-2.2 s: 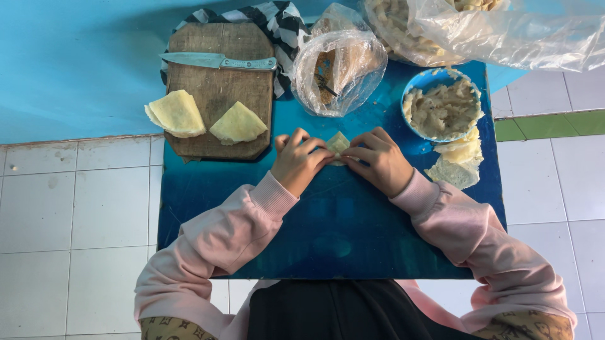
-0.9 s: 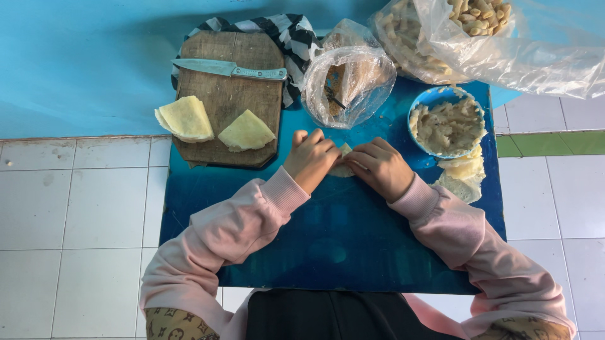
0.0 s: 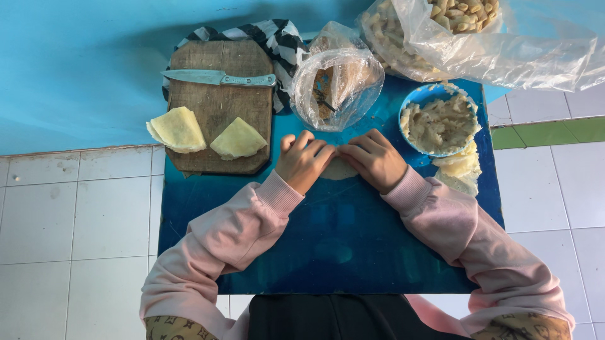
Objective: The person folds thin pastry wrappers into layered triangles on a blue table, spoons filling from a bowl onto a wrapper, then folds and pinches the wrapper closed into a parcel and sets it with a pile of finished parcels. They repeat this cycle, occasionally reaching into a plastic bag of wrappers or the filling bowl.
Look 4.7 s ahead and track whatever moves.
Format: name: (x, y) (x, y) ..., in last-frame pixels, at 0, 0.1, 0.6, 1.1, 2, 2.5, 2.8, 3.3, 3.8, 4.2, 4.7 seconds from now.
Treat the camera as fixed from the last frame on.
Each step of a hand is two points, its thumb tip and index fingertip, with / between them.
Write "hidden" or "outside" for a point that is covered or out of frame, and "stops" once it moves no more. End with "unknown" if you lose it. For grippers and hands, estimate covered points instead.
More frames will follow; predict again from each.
thin pastry wrapper: (337, 152) (335, 151) (333, 145) (337, 147) (448, 21) hidden hidden hidden hidden hidden hidden
left hand: (333, 153)/(331, 148) (332, 153)/(330, 150) (330, 156)/(329, 142) (315, 171)/(317, 162) (319, 169)/(319, 168) (322, 170)/(321, 168) (319, 175)/(318, 164) (315, 166)/(319, 162) (317, 171)/(319, 167) (318, 173)/(319, 167) (316, 173)/(326, 163)
right hand: (347, 160)/(340, 148) (349, 159)/(340, 148) (345, 155)/(334, 137) (345, 152)/(342, 141) (427, 14)/outside unknown

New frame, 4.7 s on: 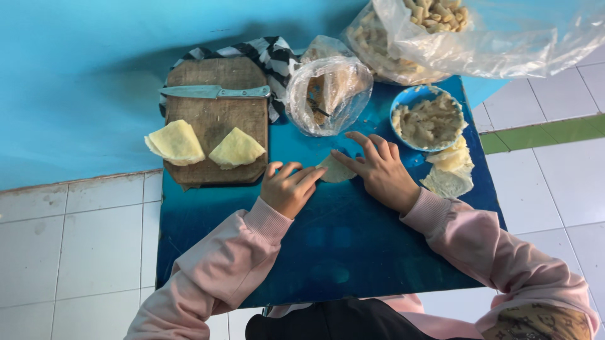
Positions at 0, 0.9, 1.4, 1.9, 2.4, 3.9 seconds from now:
small metal spoon: (319, 109) (319, 109) (320, 110) (322, 101) (325, 102) (356, 160)
left hand: (314, 179)/(323, 168) (315, 178)/(320, 170) (319, 172)/(322, 167) (320, 177)/(322, 175) (324, 178)/(322, 175) (327, 174)/(317, 173)
right hand: (361, 165)/(332, 153) (371, 161)/(342, 151) (327, 122)/(334, 103) (337, 116)/(330, 101) (335, 113)/(324, 92) (375, 168)/(367, 159)

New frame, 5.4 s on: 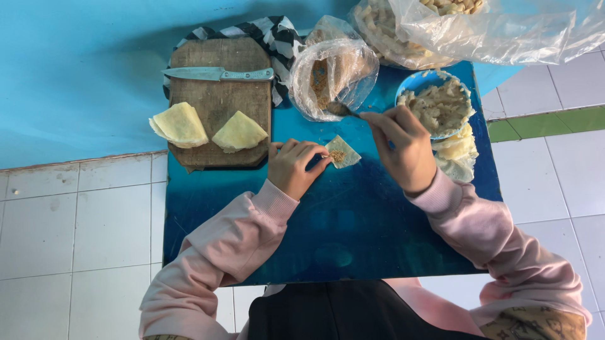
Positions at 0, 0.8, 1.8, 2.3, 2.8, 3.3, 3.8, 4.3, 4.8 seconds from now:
small metal spoon: (349, 112) (326, 86) (351, 95) (352, 147) (351, 143) (328, 94) (323, 93) stops
left hand: (330, 159)/(322, 155) (330, 157)/(323, 156) (328, 158)/(321, 156) (327, 156)/(321, 156) (328, 155)/(321, 154) (331, 157)/(329, 151) (329, 160)/(332, 151) (323, 169)/(332, 159) (324, 170)/(331, 160)
right hand: (374, 125)/(367, 114) (329, 84)/(323, 75) (364, 92)/(359, 86) (372, 150)/(365, 143) (374, 153)/(364, 143) (330, 103)/(334, 89) (362, 167)/(361, 155) (351, 162)/(349, 152) (347, 165)/(344, 153)

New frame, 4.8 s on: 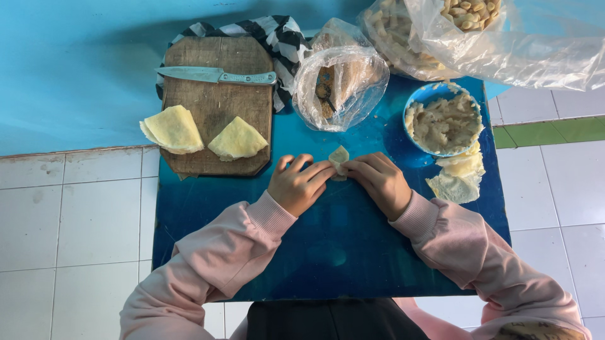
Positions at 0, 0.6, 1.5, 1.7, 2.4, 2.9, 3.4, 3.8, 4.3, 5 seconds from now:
left hand: (325, 178)/(332, 169) (322, 177)/(335, 164) (325, 179)/(331, 167) (332, 182)/(330, 170) (333, 165)/(329, 162) (328, 171)/(327, 167) (329, 169)/(329, 165) (330, 161)/(327, 160) (328, 160)/(331, 157) (335, 158)/(331, 155)
right hand: (349, 175)/(347, 164) (362, 179)/(343, 163) (355, 180)/(346, 169) (348, 170)/(349, 165) (346, 170)/(341, 161) (345, 175)/(341, 165) (343, 175)/(343, 165) (344, 163)/(338, 161) (340, 159)/(340, 155) (345, 171)/(345, 160)

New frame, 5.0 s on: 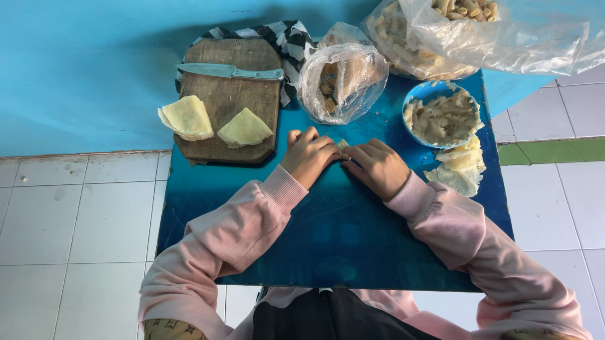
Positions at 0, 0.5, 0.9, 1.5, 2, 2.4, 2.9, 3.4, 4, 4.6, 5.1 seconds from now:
thin pastry wrapper: (342, 149) (342, 151) (343, 150) (342, 150) (341, 148) (341, 147) (337, 145) (340, 142) (340, 141) (342, 134) (339, 133)
left hand: (338, 156)/(334, 153) (337, 157)/(334, 155) (337, 154)/(335, 152) (336, 158)/(334, 151) (336, 155)/(333, 150) (337, 150)/(335, 145) (339, 150)/(334, 144) (340, 146)/(337, 139) (331, 140)/(340, 129) (331, 143)/(338, 137) (340, 148)/(335, 126)
right hand: (347, 167)/(347, 156) (346, 157)/(347, 149) (347, 153)/(347, 146) (351, 155)/(349, 146) (345, 158)/(348, 149) (346, 154)/(348, 143) (345, 154)/(345, 144) (347, 148)/(347, 140) (355, 151)/(346, 137) (349, 149)/(352, 130) (348, 142)/(351, 132)

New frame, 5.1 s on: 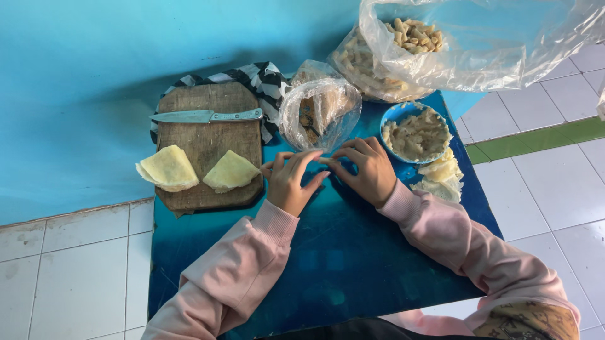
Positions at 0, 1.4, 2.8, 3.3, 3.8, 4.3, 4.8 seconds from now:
thin pastry wrapper: (323, 160) (337, 189) (344, 198) (352, 205) (438, 41) hidden hidden
left hand: (327, 174)/(319, 154) (330, 190)/(332, 186) (340, 203)/(344, 195) (345, 209)/(345, 196) (367, 228)/(367, 212) (370, 232)/(370, 212) (378, 235)/(382, 228)
right hand: (332, 166)/(334, 157) (377, 215)/(356, 186) (380, 241)/(357, 202) (358, 214)/(357, 197) (429, 43)/(444, 30) (386, 72)/(400, 63) (421, 22)/(453, 22)

